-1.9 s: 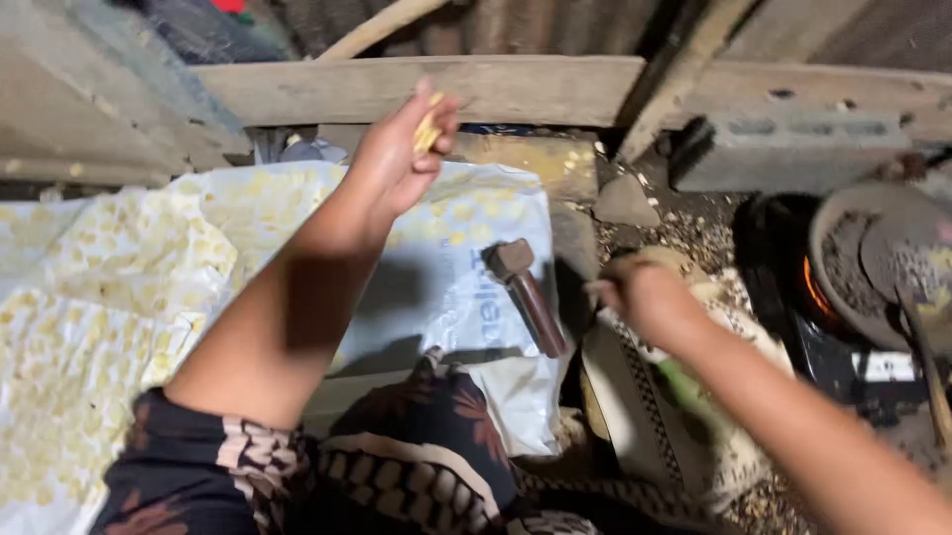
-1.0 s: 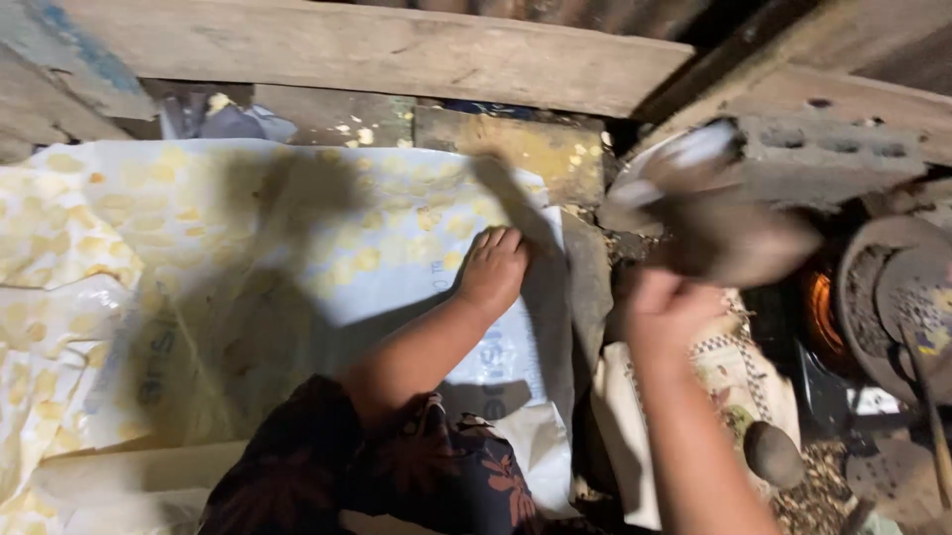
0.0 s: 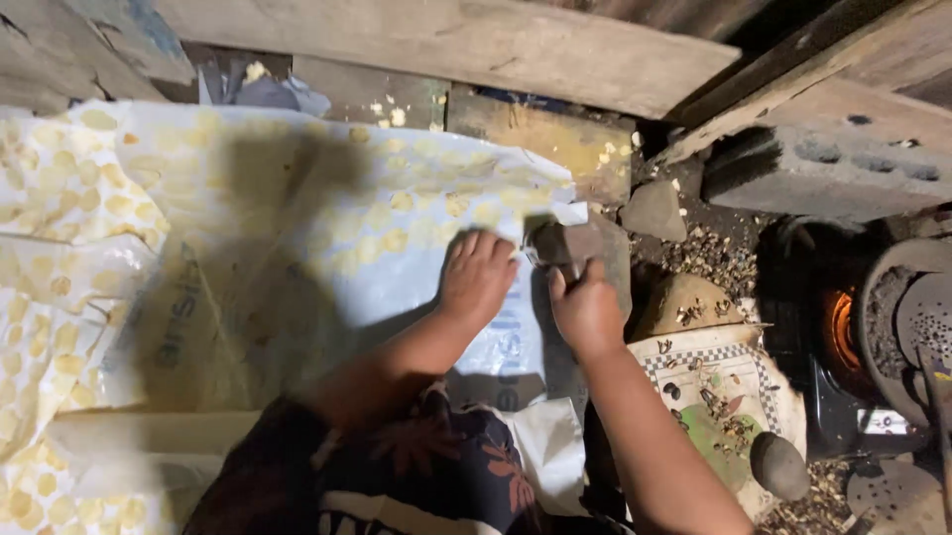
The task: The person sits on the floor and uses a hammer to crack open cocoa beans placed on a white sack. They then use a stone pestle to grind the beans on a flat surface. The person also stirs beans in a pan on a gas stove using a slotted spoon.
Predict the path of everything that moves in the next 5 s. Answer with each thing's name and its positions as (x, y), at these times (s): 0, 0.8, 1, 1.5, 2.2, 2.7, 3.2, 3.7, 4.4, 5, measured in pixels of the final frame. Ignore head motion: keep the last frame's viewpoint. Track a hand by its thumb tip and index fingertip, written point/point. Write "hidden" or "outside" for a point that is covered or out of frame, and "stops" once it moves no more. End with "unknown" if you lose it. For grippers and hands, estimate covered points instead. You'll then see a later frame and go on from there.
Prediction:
hammer with brown handle: (570, 253) (648, 239) (557, 269) (561, 252) (567, 254) (634, 251) (537, 277) (540, 263) (521, 255) (576, 252)
left hand: (512, 266)/(509, 250) (522, 258)/(522, 255) (498, 268)/(497, 264) (495, 282)/(495, 277) (453, 299)/(463, 289) (508, 279)/(506, 280) (458, 309)/(457, 301) (467, 279)/(462, 282) (424, 294)/(430, 284) (437, 278)/(435, 256)
right hand: (559, 273)/(585, 275) (627, 257)/(648, 271) (546, 291)/(580, 288) (549, 275)/(578, 278) (548, 283)/(584, 271) (609, 272)/(632, 298) (525, 297)/(554, 285) (526, 282)/(551, 292) (516, 280)/(542, 282) (513, 281)/(530, 296)

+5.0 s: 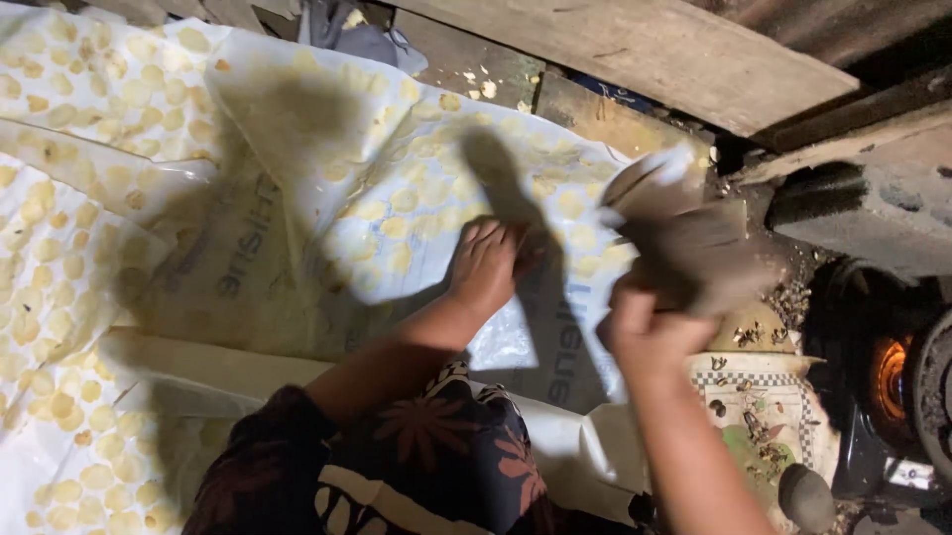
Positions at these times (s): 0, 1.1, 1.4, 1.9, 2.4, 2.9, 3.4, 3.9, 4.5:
hammer with brown handle: (684, 253) (539, 238) (508, 235) (490, 229) (501, 232) (586, 318) (609, 333) stops
white plastic sack with flattened yellow chips: (387, 230) (365, 240) (358, 245) (358, 245) (358, 245) (391, 244) (544, 245) stops
left hand: (515, 256)/(520, 234) (464, 257)/(475, 249) (436, 249)/(436, 203) (420, 251)/(428, 227) (427, 255)/(435, 238) (485, 261)/(458, 200) (433, 285)/(410, 203) unknown
right hand: (605, 271)/(617, 289) (527, 264)/(551, 263) (501, 253)/(514, 274) (488, 255)/(516, 253) (499, 260)/(526, 251) (572, 346)/(595, 352) (807, 449)/(815, 435) outside outside

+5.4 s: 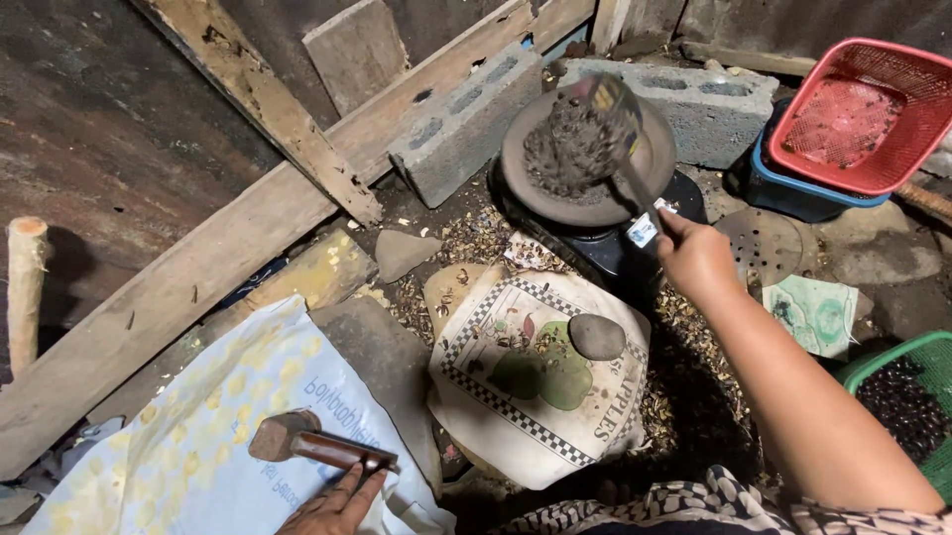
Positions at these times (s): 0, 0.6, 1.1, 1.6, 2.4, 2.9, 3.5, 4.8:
round grey stone pestle: (597, 336) (597, 336) (597, 336) (597, 336) (586, 335) (551, 338) (535, 346) (503, 338)
slotted metal spoon with wooden handle: (617, 146) (605, 137) (615, 145) (601, 166) (608, 171) stops
left hand: outside/(382, 467) outside/(379, 472) outside/(380, 473) (411, 517)/(425, 462) (517, 375)/(515, 370) (504, 370)/(504, 363) (504, 360)/(502, 354) (486, 367)/(481, 353)
right hand: (664, 238)/(659, 213) (675, 234)/(670, 199) (684, 235)/(664, 198) (653, 237)/(655, 220) (577, 357)/(570, 316) (547, 362)/(550, 328) (528, 359)/(530, 332) (496, 359)/(491, 326)

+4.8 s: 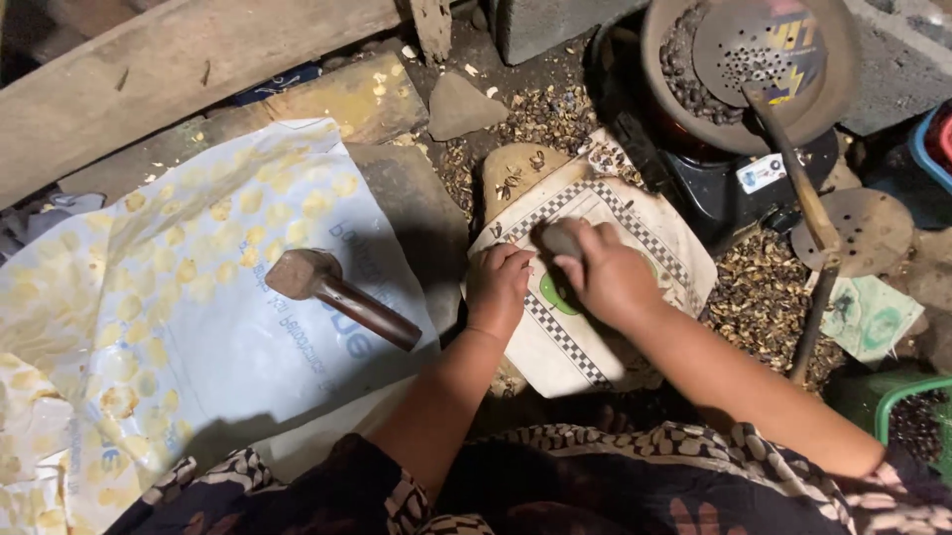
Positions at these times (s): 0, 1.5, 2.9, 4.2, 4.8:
hammer with brown handle: (339, 294) (339, 294) (339, 294) (316, 301) (353, 183)
round grey stone pestle: (562, 241) (519, 241) (654, 256) stops
left hand: (528, 265)/(528, 249) (514, 266)/(491, 228) (542, 268)/(549, 258) (67, 232)/(111, 264) (344, 219)/(343, 219)
right hand: (560, 262)/(561, 224) (526, 262)/(519, 226) (594, 277)/(595, 273) (338, 317)/(363, 277) (356, 218)/(388, 213)

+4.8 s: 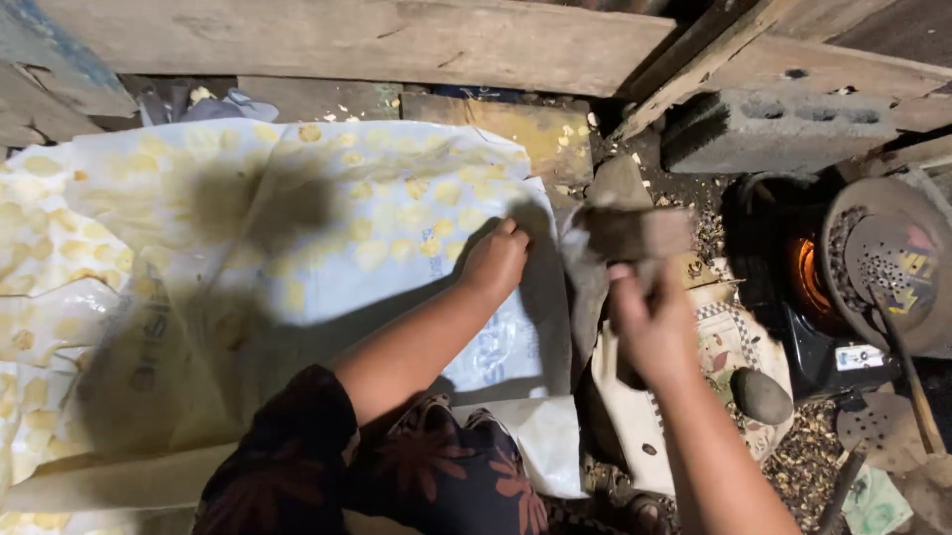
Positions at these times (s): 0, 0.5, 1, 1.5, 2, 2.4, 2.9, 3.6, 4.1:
hammer with brown handle: (632, 245) (573, 229) (604, 224) (543, 252) (549, 232) (572, 232) (512, 266) (627, 232) (505, 237)
left hand: (510, 245)/(506, 244) (480, 288)/(483, 279) (504, 268)/(512, 248) (482, 307)/(488, 285) (499, 314)/(501, 304) (475, 282)/(476, 246) (444, 303)/(446, 293) (445, 276)/(440, 240) (408, 286)/(410, 274)
right hand: (616, 274)/(631, 279) (566, 258)/(593, 252) (588, 254)/(605, 258) (534, 275)/(560, 278) (537, 261)/(566, 261) (558, 265)/(567, 274) (504, 297)/(538, 283) (575, 276)/(569, 321) (487, 282)/(523, 280)

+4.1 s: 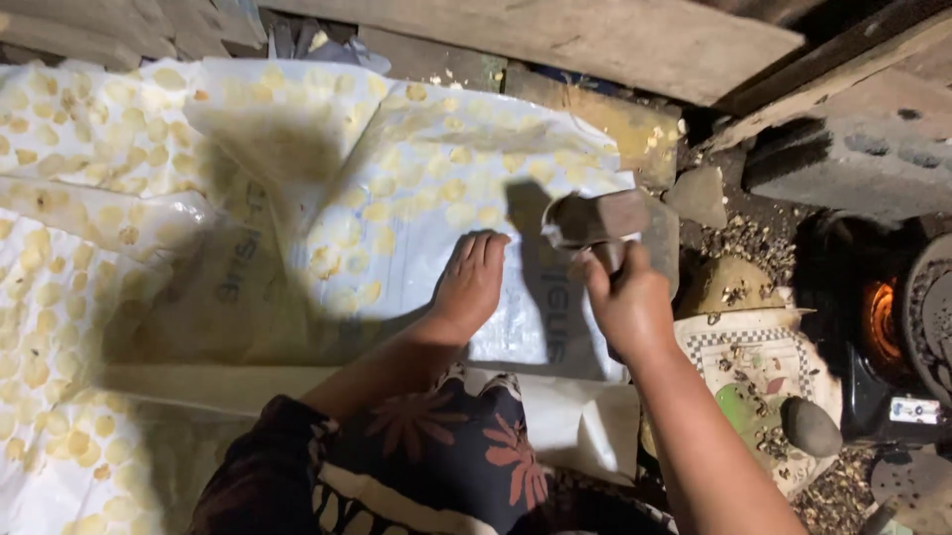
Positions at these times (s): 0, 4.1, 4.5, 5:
hammer with brown handle: (599, 229) (761, 361) stops
slotted metal spoon with wooden handle: (942, 324) outside outside outside
left hand: (503, 256)/(508, 245) (594, 455)/(594, 400) (613, 464)/(608, 403) (615, 462)/(615, 401)
right hand: (583, 266)/(614, 273) outside outside outside

